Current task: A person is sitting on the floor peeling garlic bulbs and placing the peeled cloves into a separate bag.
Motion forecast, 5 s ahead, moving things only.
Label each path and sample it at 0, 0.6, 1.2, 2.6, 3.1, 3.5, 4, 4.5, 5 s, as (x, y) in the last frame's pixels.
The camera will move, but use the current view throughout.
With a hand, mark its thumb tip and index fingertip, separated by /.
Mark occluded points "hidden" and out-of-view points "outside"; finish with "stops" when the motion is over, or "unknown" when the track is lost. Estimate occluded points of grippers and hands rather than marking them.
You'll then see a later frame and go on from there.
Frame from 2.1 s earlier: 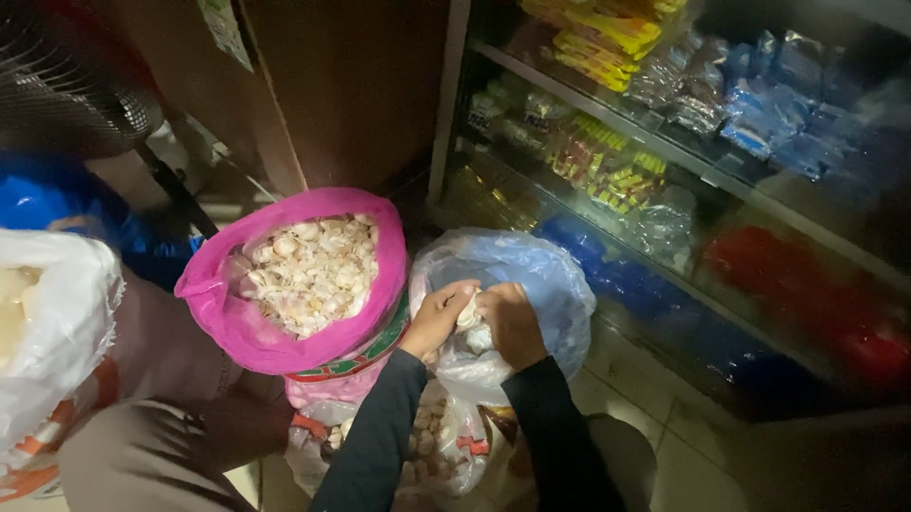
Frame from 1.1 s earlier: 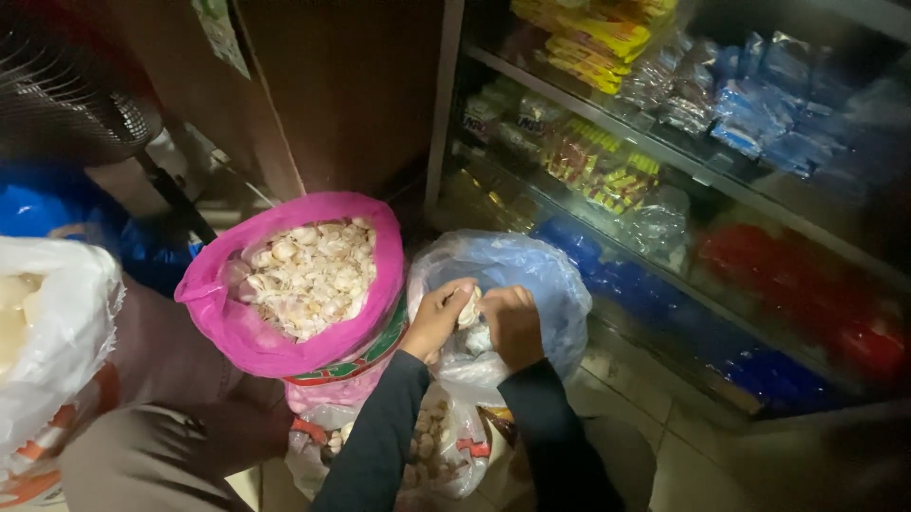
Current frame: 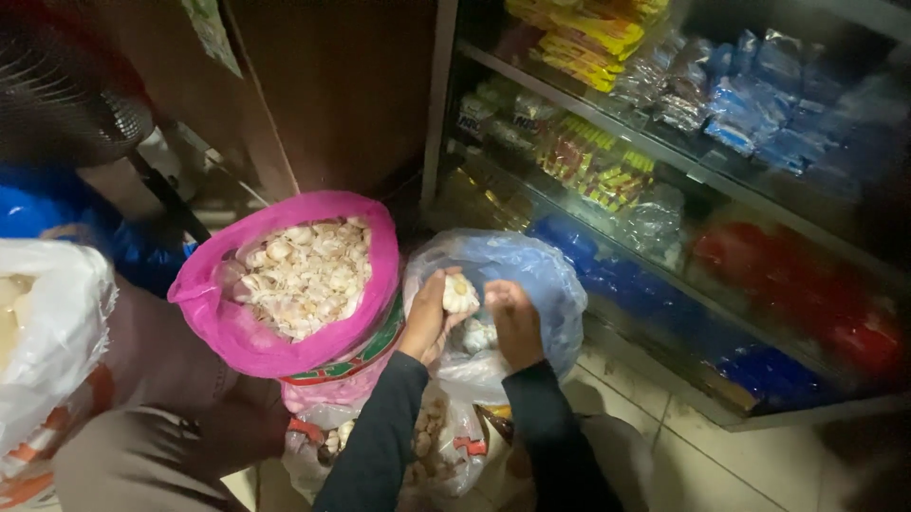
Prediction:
white garlic bulb: (458, 294) (463, 298) (475, 307) (468, 301) (455, 307) (445, 308) hidden hidden hidden
left hand: (441, 273)/(458, 268) (442, 279)/(470, 286) (463, 284)/(474, 296) (449, 289)/(461, 284) (461, 322)/(457, 294) (445, 320)/(439, 300) (304, 303)/(312, 294) (351, 316)/(358, 295) (341, 310)/(344, 293)
right hand: (484, 301)/(483, 291) (492, 295)/(488, 281) (491, 297)/(487, 298) (472, 313)/(475, 284) (470, 312)/(472, 308) (469, 319)/(469, 286) (421, 417)/(401, 404) (438, 328)/(430, 321) (466, 307)/(462, 299)

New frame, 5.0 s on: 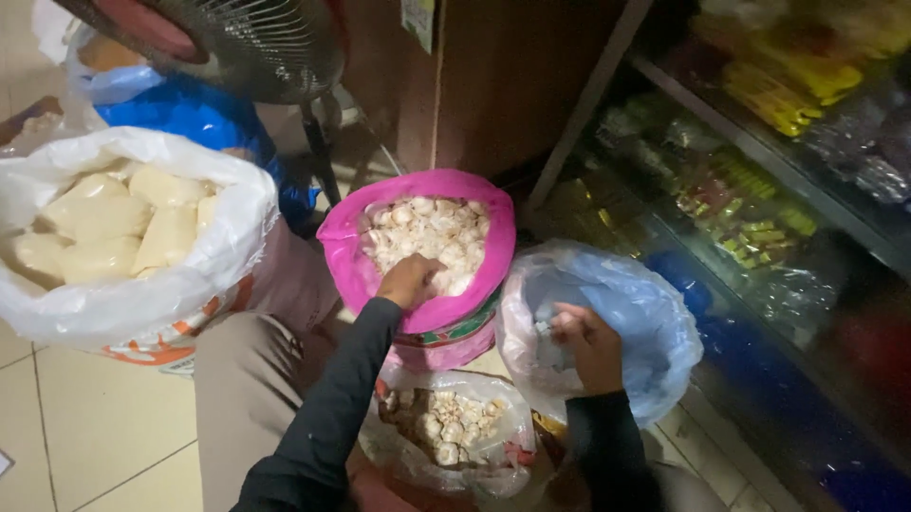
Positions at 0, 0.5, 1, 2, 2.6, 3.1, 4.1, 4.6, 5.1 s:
white garlic bulb: hidden hidden hidden (578, 305) (577, 326) (544, 304) (555, 339) (553, 328) (564, 304)
left hand: (434, 283)/(440, 268) (419, 261)/(432, 256) (441, 288)/(451, 279) (554, 298)/(567, 296) (562, 332)/(565, 311) (545, 293)/(544, 281) (566, 345)/(560, 315) (566, 337)/(561, 307) (572, 314)/(566, 291)
right hand: (564, 316)/(560, 307) (584, 319)/(580, 306) (554, 326)/(558, 303) (580, 313)/(575, 302) (596, 311)/(578, 308) (551, 338)/(569, 319) (566, 353)/(574, 336) (591, 318)/(575, 330) (585, 308)/(585, 302)

